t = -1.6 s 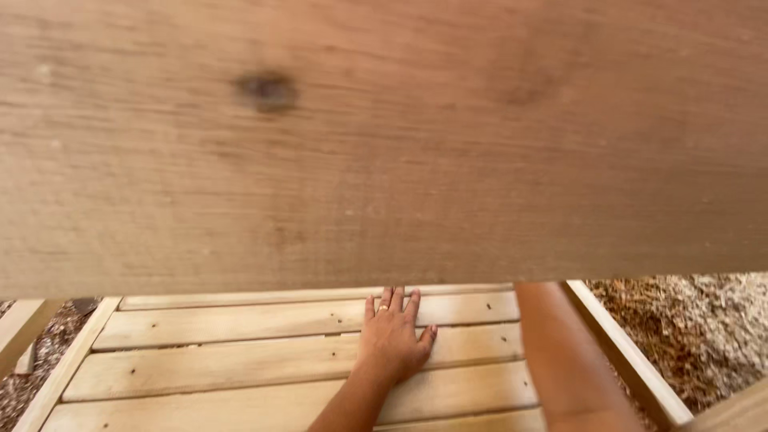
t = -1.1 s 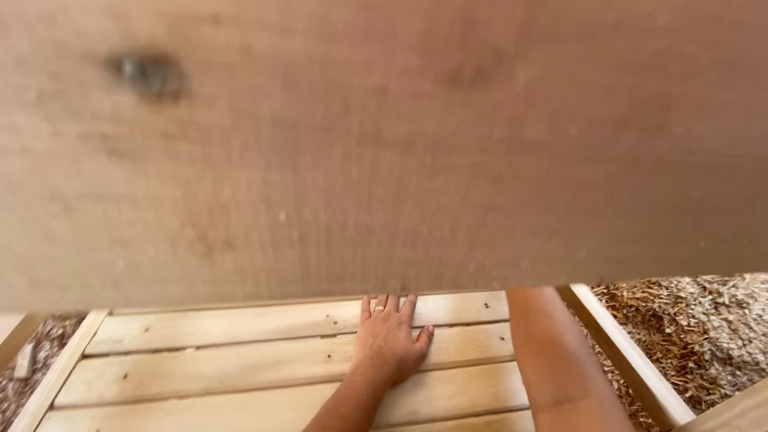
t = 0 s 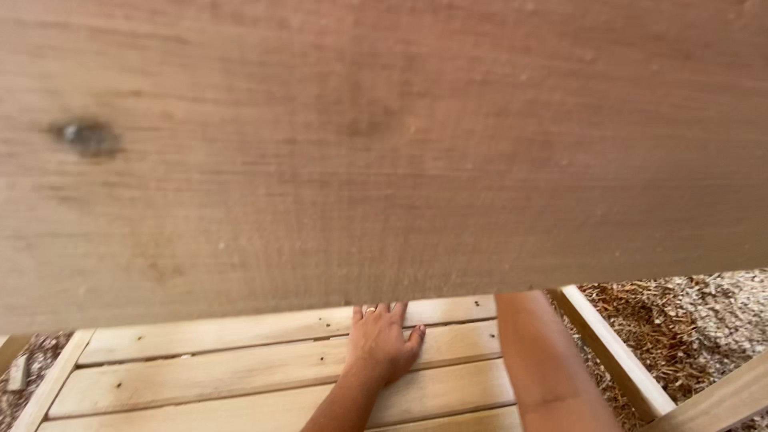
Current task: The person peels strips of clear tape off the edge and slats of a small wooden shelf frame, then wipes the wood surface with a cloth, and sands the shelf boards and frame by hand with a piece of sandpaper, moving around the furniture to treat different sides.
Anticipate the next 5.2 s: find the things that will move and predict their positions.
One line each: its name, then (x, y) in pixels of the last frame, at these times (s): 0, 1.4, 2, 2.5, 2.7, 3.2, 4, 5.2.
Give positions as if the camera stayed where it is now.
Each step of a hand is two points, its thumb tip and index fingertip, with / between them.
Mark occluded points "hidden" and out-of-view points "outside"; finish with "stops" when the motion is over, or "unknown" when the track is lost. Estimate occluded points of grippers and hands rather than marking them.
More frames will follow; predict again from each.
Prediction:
left hand: (420, 327)/(398, 309) (423, 328)/(412, 291) (419, 324)/(410, 294) (419, 327)/(410, 297) (419, 328)/(406, 309) (422, 328)/(404, 337) (418, 323)/(410, 289) (419, 326)/(408, 295)
right hand: (478, 210)/(498, 185) (509, 240)/(530, 217) (496, 227)/(511, 205) (502, 236)/(515, 215) (489, 210)/(502, 191) (492, 228)/(504, 210) (476, 200)/(486, 185) (479, 229)/(483, 216)

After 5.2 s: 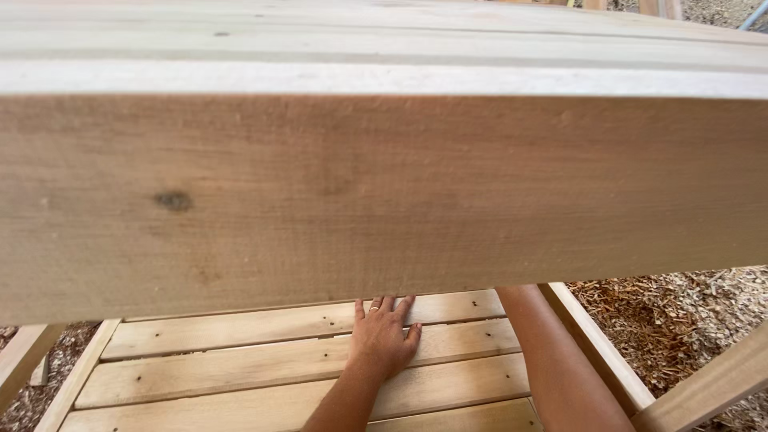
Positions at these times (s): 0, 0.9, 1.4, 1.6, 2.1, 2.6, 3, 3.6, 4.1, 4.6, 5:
left hand: (418, 325)/(408, 295) (420, 325)/(402, 325) (418, 330)/(404, 330) (414, 331)/(403, 320) (415, 329)/(400, 323) (421, 322)/(410, 288) (419, 324)/(407, 290) stops
right hand: (477, 231)/(482, 218) (493, 242)/(497, 231) (503, 246)/(505, 237) (504, 238)/(507, 230) (498, 231)/(499, 225) (515, 248)/(510, 238) (484, 215)/(482, 204) (495, 228)/(493, 219) (500, 231)/(500, 223) (493, 235)/(493, 229) (484, 214)/(485, 210)

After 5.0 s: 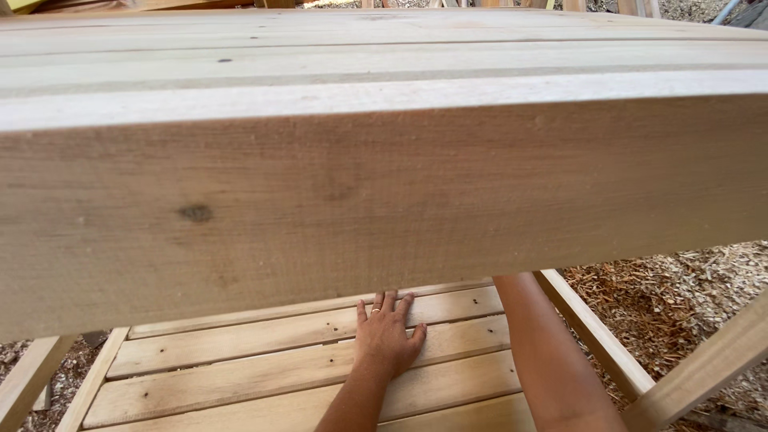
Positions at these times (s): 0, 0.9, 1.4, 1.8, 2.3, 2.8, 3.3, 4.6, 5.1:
orange sandpaper with white printed backing: hidden (520, 322) (350, 375) (478, 317) (370, 378) (360, 376) (333, 349) (363, 417) (366, 430)
left hand: (422, 325)/(407, 294) (425, 346)/(408, 308) (260, 389)/(252, 358) (229, 407)/(216, 370) (253, 391)/(223, 357) (272, 404)/(260, 365) (279, 408)/(266, 370) (277, 414)/(262, 372) (272, 417)/(260, 374)
right hand: (478, 211)/(479, 207) (566, 318)/(572, 281) (351, 401)/(359, 367) (458, 343)/(460, 303) (346, 408)/(322, 372) (338, 394)/(341, 355) (344, 388)/(348, 348) outside/(330, 406) outside/(336, 421)

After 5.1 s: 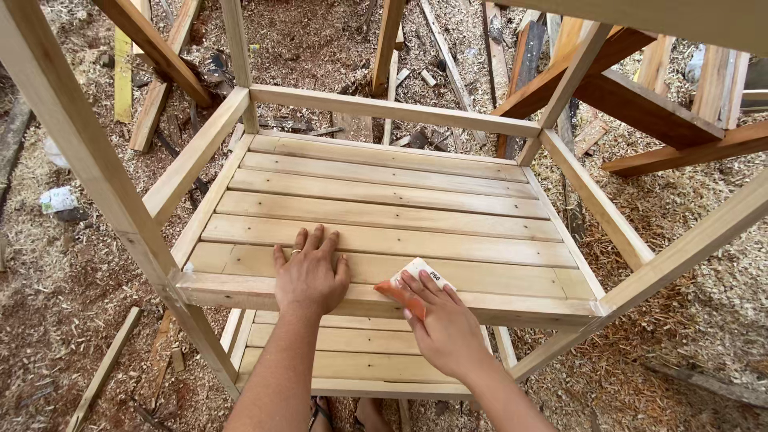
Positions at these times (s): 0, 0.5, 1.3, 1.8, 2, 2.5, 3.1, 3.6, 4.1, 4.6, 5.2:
orange sandpaper with white printed backing: (412, 284) (399, 258) (388, 202) (391, 206) (399, 224) (394, 208) (396, 217) (410, 226) (399, 222) (397, 222) (465, 187)
left hand: (341, 258)/(332, 230) (339, 259)/(331, 230) (368, 227)/(360, 199) stops
right hand: (407, 302)/(388, 274) (392, 274)/(390, 248) (391, 217)/(393, 202) (389, 221)/(395, 210) (400, 231)/(398, 229) (391, 224)/(392, 205) (395, 237)/(391, 214) (404, 244)/(414, 225) (398, 241)/(392, 219) (398, 233)/(398, 214) (438, 217)/(445, 220)

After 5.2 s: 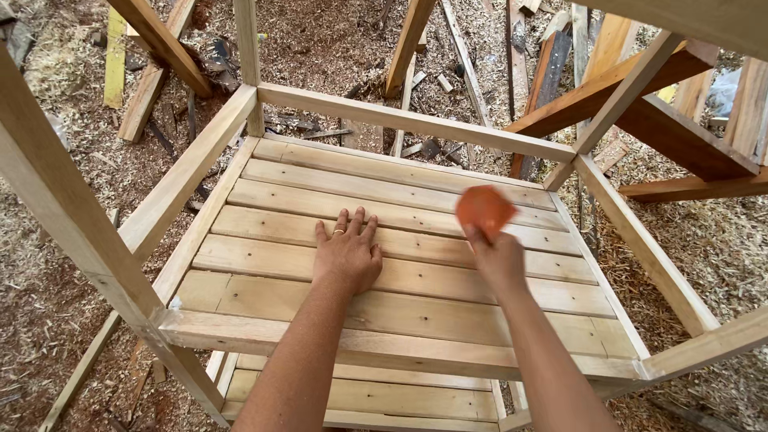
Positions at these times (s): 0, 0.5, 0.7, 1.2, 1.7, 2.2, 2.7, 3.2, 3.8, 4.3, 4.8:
orange sandpaper with white printed backing: (485, 210) (420, 236) (400, 203) (421, 224) (408, 210) (402, 195) (400, 182) (410, 192) (417, 177) (397, 170) (396, 164)
right hand: (454, 242)/(459, 244) (416, 248)/(415, 224) (405, 229)/(410, 209) (418, 239)/(418, 218) (407, 222)/(409, 201) (407, 213)/(411, 194) (404, 197)/(407, 187) (407, 220)/(411, 205) (416, 191)/(419, 196) (403, 188)/(407, 177) (402, 185)/(410, 183)

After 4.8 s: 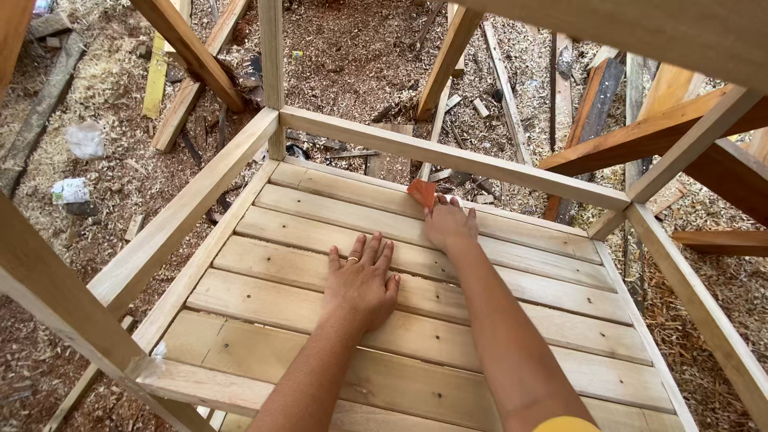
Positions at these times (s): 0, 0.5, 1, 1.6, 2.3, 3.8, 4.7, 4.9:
orange sandpaper with white printed backing: (424, 193) (358, 202) (465, 230) (523, 250) (446, 241) (302, 257) (455, 347) (568, 314)
left hand: (394, 276)/(387, 240) (368, 249)/(360, 220) (337, 285)/(317, 241) (324, 308)/(306, 268) (313, 307)/(298, 275) (298, 310)/(264, 263) (311, 317)/(267, 268) (313, 319)/(272, 270)
right hand: (428, 216)/(437, 214) (366, 222)/(368, 222) (449, 235)/(450, 237) (501, 258)/(504, 243) (438, 248)/(437, 236) (291, 297)/(282, 265) (460, 382)/(449, 348) (552, 328)/(560, 299)

